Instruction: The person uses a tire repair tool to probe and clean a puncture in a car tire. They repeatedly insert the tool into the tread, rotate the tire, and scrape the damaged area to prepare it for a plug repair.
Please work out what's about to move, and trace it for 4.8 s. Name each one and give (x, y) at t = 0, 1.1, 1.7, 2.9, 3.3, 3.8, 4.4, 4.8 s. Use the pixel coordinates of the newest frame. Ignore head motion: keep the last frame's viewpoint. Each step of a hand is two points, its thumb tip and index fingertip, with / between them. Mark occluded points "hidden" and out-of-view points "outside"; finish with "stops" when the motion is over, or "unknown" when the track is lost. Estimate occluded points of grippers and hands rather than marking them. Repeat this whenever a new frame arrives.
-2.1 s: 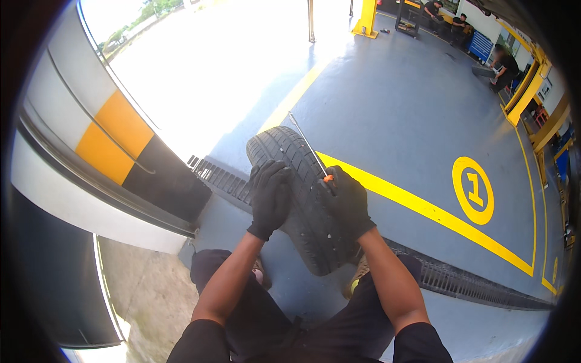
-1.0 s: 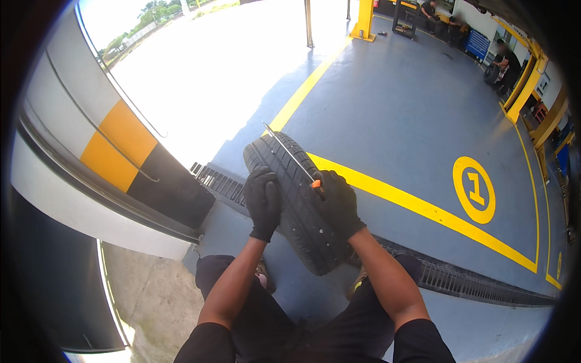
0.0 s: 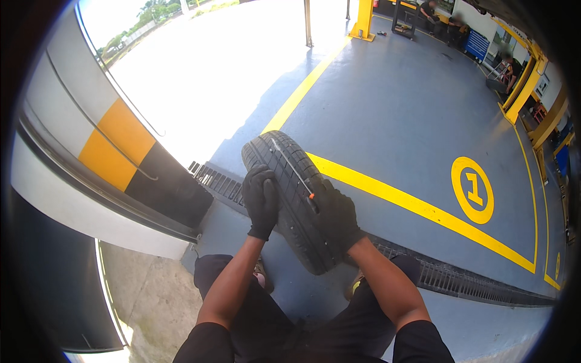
black car tire on rim: (295, 201) (284, 198) (293, 214) (295, 217) (292, 215) (294, 215) (299, 216) (304, 217)
long screwdriver with orange and black handle: (300, 179) (271, 212) (279, 221) (272, 214) (268, 213) (274, 217) (277, 213) (283, 213)
left hand: (269, 181)/(271, 174) (269, 213)/(273, 216) (280, 225)/(278, 222) (272, 218)/(276, 222) (264, 215)/(270, 217) (275, 221)/(276, 210) (281, 218)/(279, 208) (284, 218)/(281, 214)
right hand: (311, 201)/(313, 183) (301, 190)/(303, 187) (305, 179)/(312, 172) (304, 178)/(312, 168) stops

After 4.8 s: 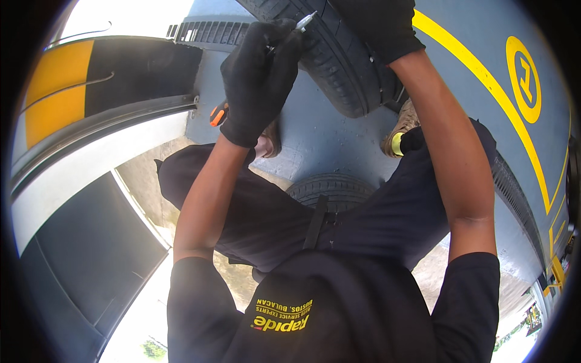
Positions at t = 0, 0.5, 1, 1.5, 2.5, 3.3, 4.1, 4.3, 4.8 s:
long screwdriver with orange and black handle: (294, 32) (292, 31) (292, 26) (297, 20) (288, 15) (244, 24) (299, 20) (304, 21) (304, 25)
left hand: (296, 41)/(290, 35) (297, 43)/(291, 35) (298, 34)/(290, 34) (285, 26)/(288, 19) (289, 18)/(288, 14) (256, 32)/(251, 31) (301, 24)/(299, 30) (310, 32)/(302, 33) (308, 36)/(300, 36)

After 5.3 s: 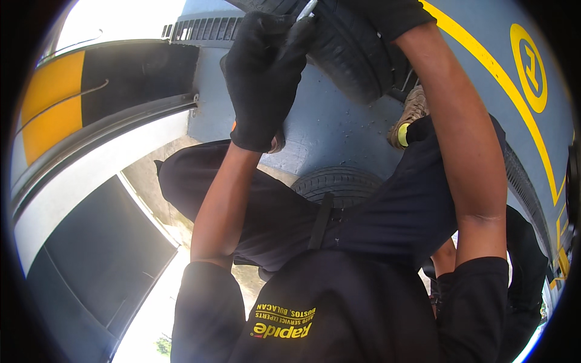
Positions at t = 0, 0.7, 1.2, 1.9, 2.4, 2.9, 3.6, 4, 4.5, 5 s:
black car tire on rim: (348, 38) (327, 27) (321, 28) (324, 29) (321, 28) (306, 6) (287, 3) (309, 2) (303, 4) (302, 8)
long screwdriver with orange and black handle: (301, 17) (238, 12) (240, 9) (244, 10) (223, 5) (206, 1) outside outside outside outside
left hand: (310, 30)/(296, 37) outside/(258, 13) outside/(253, 18) outside/(256, 18) outside/(245, 27) (204, 20)/(217, 18) outside/(251, 18) outside/(247, 18) outside/(241, 20) outside/(237, 15)

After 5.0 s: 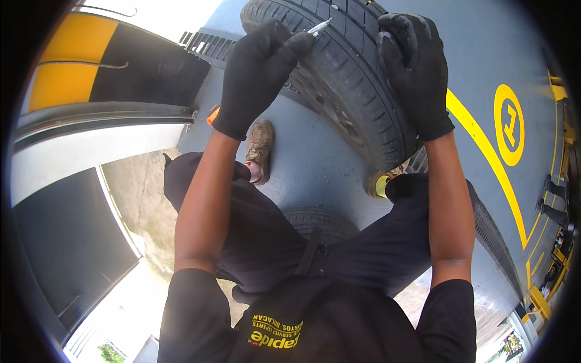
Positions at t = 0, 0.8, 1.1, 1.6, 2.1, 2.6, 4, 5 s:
black car tire on rim: (345, 73) (346, 73) (355, 73) (358, 77) (346, 68) (347, 70) (349, 73) (342, 71)
long screwdriver with orange and black handle: (309, 34) (316, 30) (319, 57) (288, 19) (288, 18) (307, 31) (317, 34) (312, 46)
left hand: (306, 41)/(290, 57) (315, 42)/(294, 62) (305, 58)/(300, 77) (280, 33)/(286, 40) (292, 29)/(275, 46) (305, 41)/(287, 59) (318, 44)/(296, 72) (310, 54)/(309, 80)
right hand: (385, 37)/(384, 21) (397, 33)/(397, 22) (398, 31)/(398, 21) (398, 28)/(396, 20) (405, 31)/(401, 23) (405, 31)/(402, 24) (403, 27)/(397, 20) (371, 27)/(365, 10)

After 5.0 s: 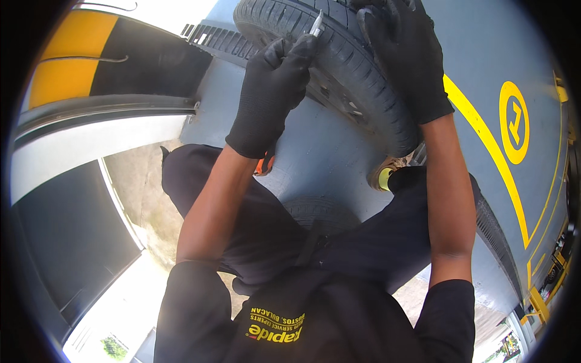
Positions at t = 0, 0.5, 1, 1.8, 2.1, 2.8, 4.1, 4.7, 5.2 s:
black car tire on rim: (343, 59) (340, 44) (338, 45) (340, 48) (342, 50) (347, 58) (341, 58) (351, 58) (354, 58)
long screwdriver with orange and black handle: (312, 34) (326, 39) (323, 48) (329, 41) (330, 43) (319, 46) (309, 30) (322, 30) (327, 32)
left hand: (311, 42)/(309, 68) (322, 43)/(310, 70) (325, 52)/(306, 81) (328, 46)/(316, 66) (331, 51)/(317, 72) (318, 58)/(311, 74) (306, 43)/(304, 68) (318, 44)/(322, 57) (326, 43)/(325, 72)
right hand: (373, 16)/outside (396, 30)/(386, 18) (393, 34)/(386, 18) (387, 31)/(379, 15) (386, 23)/(378, 8) (385, 20)/(383, 3) (398, 25)/(399, 9) (403, 32)/(403, 15) (406, 33)/(407, 17)

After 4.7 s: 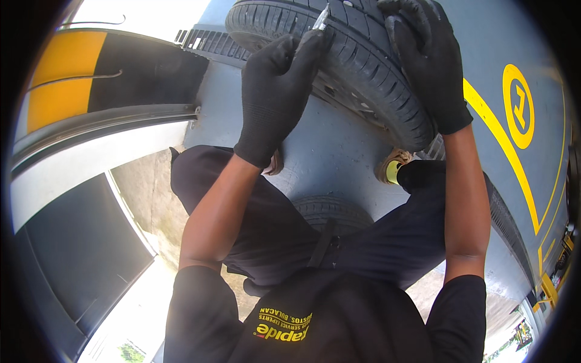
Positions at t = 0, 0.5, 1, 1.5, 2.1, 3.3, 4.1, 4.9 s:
black car tire on rim: (350, 54) (352, 54) (351, 57) (345, 56) (347, 44) (340, 47) (350, 48) (353, 48)
long screwdriver with orange and black handle: (316, 27) (322, 29) (315, 25) (309, 28) (317, 64) (309, 39) (318, 45) (321, 31)
left hand: (314, 42)/(319, 54) (322, 41)/(323, 70) (316, 38)/(323, 69) (312, 43)/(324, 46) (316, 67)/(319, 102) (313, 49)/(298, 76) (321, 55)/(313, 91) (321, 40)/(319, 77)
right hand: (401, 22)/(400, 5) (406, 24)/(405, 7) (400, 19)/(396, 4) (394, 15)/(390, 0) (415, 3)/outside (411, 14)/(407, 7) (418, 5)/(419, 9) (422, 3)/(425, 13)

